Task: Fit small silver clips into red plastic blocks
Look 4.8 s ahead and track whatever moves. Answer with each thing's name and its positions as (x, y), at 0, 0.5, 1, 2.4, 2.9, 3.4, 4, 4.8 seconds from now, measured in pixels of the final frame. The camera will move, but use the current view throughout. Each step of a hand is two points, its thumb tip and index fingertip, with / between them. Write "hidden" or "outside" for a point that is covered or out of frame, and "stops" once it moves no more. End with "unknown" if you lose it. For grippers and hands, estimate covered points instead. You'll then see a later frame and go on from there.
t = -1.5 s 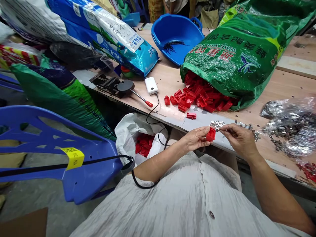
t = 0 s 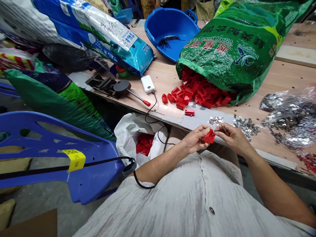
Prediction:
red plastic block: (209, 137) (210, 136) (209, 135) (208, 134) (208, 141) (205, 136) (201, 133) (203, 134)
left hand: (210, 128)/(209, 131) (211, 127)/(210, 129) (211, 127)/(209, 129) (212, 139)/(212, 131) (211, 147)/(211, 139) (207, 141)/(206, 133) (203, 137)/(202, 127) (209, 138)/(208, 130)
right hand: (215, 133)/(215, 133) (215, 133)/(216, 135) (216, 133)/(217, 136) (212, 134)/(215, 132) (213, 142)/(213, 138) (220, 132)/(218, 130) (225, 122)/(225, 123) (211, 131)/(212, 131)

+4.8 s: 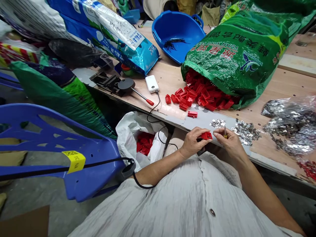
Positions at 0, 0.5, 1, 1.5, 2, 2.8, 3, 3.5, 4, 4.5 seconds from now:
red plastic block: (206, 136) (210, 139) (210, 139) (209, 134) (211, 136) (204, 127) (204, 127) (203, 127) (204, 127) (208, 132)
small yellow-handled metal pick: (225, 134) (224, 134) (224, 135) (227, 134) (226, 137) (211, 134) (210, 133) (209, 133) hidden hidden
left hand: (212, 141)/(211, 132) (215, 143)/(215, 135) (217, 143)/(216, 135) (214, 138)/(212, 128) (214, 141)/(214, 131) (206, 132)/(211, 125) (206, 133)/(211, 126) (206, 132)/(210, 127) (209, 132)/(207, 125) (206, 127)/(208, 129)
right hand: (214, 133)/(214, 133) (215, 136)/(214, 135) (215, 136)/(215, 136) (219, 134)/(215, 133) (215, 137)/(216, 135) (213, 135)/(210, 133) (213, 135)/(209, 133) (212, 134)/(208, 134) (214, 134)/(211, 132) (214, 138)/(210, 128)

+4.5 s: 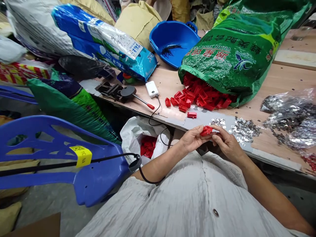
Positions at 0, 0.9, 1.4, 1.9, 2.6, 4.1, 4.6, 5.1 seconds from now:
red plastic block: (206, 131) (162, 136) hidden hidden hidden hidden hidden hidden
red plastic block: (192, 115) (192, 115) (192, 115) (192, 115) (206, 128) (210, 140) (207, 136) (205, 132)
left hand: (204, 127)/(206, 128) (165, 135)/(164, 134) (177, 129)/(178, 121) (193, 119)/(194, 113) (204, 124)/(207, 124) (211, 136)/(210, 136) (216, 142)/(213, 133) (208, 135)/(207, 127)
right hand: (213, 136)/(208, 127) (241, 129)/(240, 127) (241, 117)/(239, 116) (236, 116)/(236, 116) (218, 124)/(217, 123) (213, 137)/(217, 138) (213, 137)/(216, 138) (227, 126)/(226, 127)

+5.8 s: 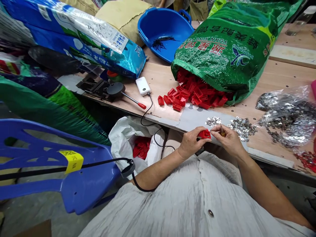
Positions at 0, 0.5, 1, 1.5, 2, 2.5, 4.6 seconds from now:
red plastic block: (204, 134) (205, 134) (205, 134) (199, 129) (199, 129) (199, 129) (194, 129)
small yellow-handled metal pick: (221, 132) (219, 132) (212, 133) (206, 134) (205, 133) (205, 133) hidden
left hand: (212, 141)/(208, 131) (212, 140)/(209, 131) (212, 141)/(208, 131) (203, 135)/(206, 125) (203, 134)/(206, 126) (202, 135)/(205, 128) (195, 123)/(196, 128)
right hand: (211, 131)/(212, 132) (210, 133)/(212, 133) (211, 134)/(212, 134) (209, 135)/(206, 132) (209, 134)/(204, 134) (208, 134)/(206, 135) unknown

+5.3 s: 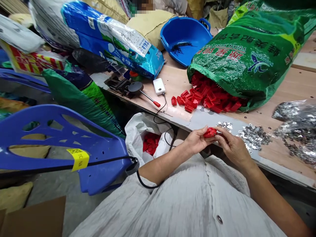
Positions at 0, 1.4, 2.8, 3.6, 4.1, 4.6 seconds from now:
red plastic block: (210, 132) (188, 127) hidden hidden hidden hidden
red plastic block: hidden hidden (207, 136) (209, 135) (212, 132) (211, 132)
left hand: (207, 126)/(213, 129) (188, 124)/(185, 127) (213, 143)/(207, 134) (216, 141)/(213, 132) (217, 138)/(217, 125) (216, 138)/(215, 125)
right hand: (217, 136)/(213, 128) (229, 123)/(230, 117) (235, 132)/(234, 132) (232, 131)/(233, 132) (231, 129)/(227, 128) (230, 131)/(227, 131)

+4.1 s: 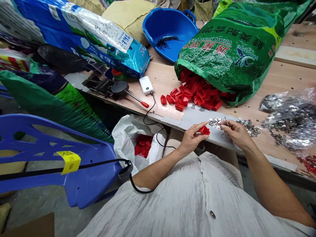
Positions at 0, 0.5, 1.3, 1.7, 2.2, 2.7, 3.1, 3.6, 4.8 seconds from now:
left hand: (209, 136)/(208, 123) (208, 136)/(207, 123) (207, 137)/(205, 125) (207, 136)/(204, 124) (206, 133)/(204, 122) (207, 136)/(207, 125) (208, 137)/(206, 127) (209, 138)/(201, 129) (210, 136)/(210, 126)
right hand: (222, 126)/(219, 125) (221, 127)/(218, 127) (219, 127)/(218, 127) (218, 127)/(219, 127) (214, 133)/(211, 132) (210, 140)/(207, 140) (232, 130)/(230, 129) (233, 128)/(232, 128) (217, 135)/(210, 132)

